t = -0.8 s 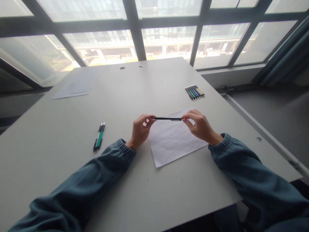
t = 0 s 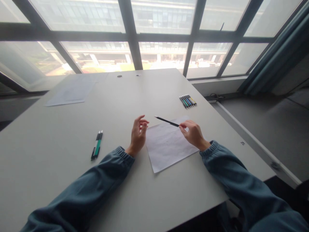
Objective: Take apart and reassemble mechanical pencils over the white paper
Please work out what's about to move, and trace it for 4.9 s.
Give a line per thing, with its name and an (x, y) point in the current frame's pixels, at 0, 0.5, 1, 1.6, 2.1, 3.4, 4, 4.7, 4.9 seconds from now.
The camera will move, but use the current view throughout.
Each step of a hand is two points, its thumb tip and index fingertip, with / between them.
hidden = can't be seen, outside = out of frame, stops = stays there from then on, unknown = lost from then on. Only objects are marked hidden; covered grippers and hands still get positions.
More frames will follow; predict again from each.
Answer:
black mechanical pencil: (168, 122) (181, 104) stops
left hand: (146, 123)/(145, 116) (148, 122)/(150, 120) (148, 122)/(150, 121) (150, 123)/(152, 121) (150, 123)/(152, 122) (151, 125)/(153, 123) (124, 134)/(126, 133) (94, 137)/(93, 140) (93, 138)/(94, 140)
right hand: (181, 126)/(180, 128) (188, 109)/(187, 111) (187, 109)/(186, 111) (186, 109)/(185, 111) (186, 108)/(185, 111) (186, 109)/(186, 110) (169, 111)/(171, 114) (160, 126)/(163, 129) (164, 128)/(167, 131)

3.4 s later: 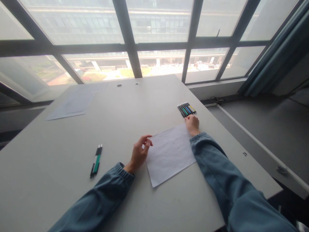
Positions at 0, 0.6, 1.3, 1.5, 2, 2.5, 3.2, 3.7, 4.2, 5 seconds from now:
white mechanical pencil with black grip: (95, 160) (95, 160) (91, 165) (92, 164) (90, 166) (130, 154) (161, 140) (164, 141) stops
left hand: (150, 140)/(152, 137) (123, 151)/(125, 149) (94, 154)/(93, 156) (93, 154)/(93, 156) (91, 155)/(91, 155) (129, 143)/(130, 142) (150, 141)/(149, 138) (152, 144)/(153, 142) stops
right hand: (186, 118)/(186, 120) (168, 124)/(170, 126) (159, 141)/(162, 143) (163, 143)/(167, 145) (164, 144)/(167, 146) (149, 155)/(148, 152) (170, 139)/(170, 138) (176, 137)/(176, 137) stops

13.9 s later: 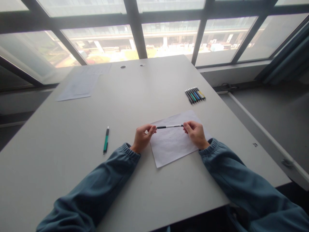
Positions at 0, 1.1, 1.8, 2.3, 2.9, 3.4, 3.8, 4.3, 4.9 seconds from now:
right hand: (184, 123)/(184, 129) (184, 123)/(184, 130) (183, 123)/(184, 131) (184, 123)/(186, 132) (184, 123)/(186, 132) stops

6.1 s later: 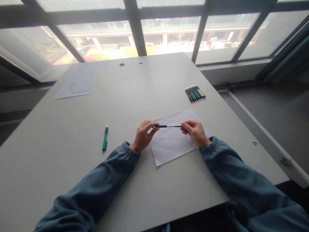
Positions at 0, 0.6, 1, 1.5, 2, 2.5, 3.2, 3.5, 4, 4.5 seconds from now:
left hand: (160, 128)/(159, 126) (160, 130)/(160, 129) (156, 128)/(153, 137) (160, 128)/(159, 122) (159, 127)/(159, 127) (157, 127)/(157, 132) (162, 130)/(160, 124) (161, 129)/(161, 127) (160, 129)/(160, 128) (158, 128)/(158, 135)

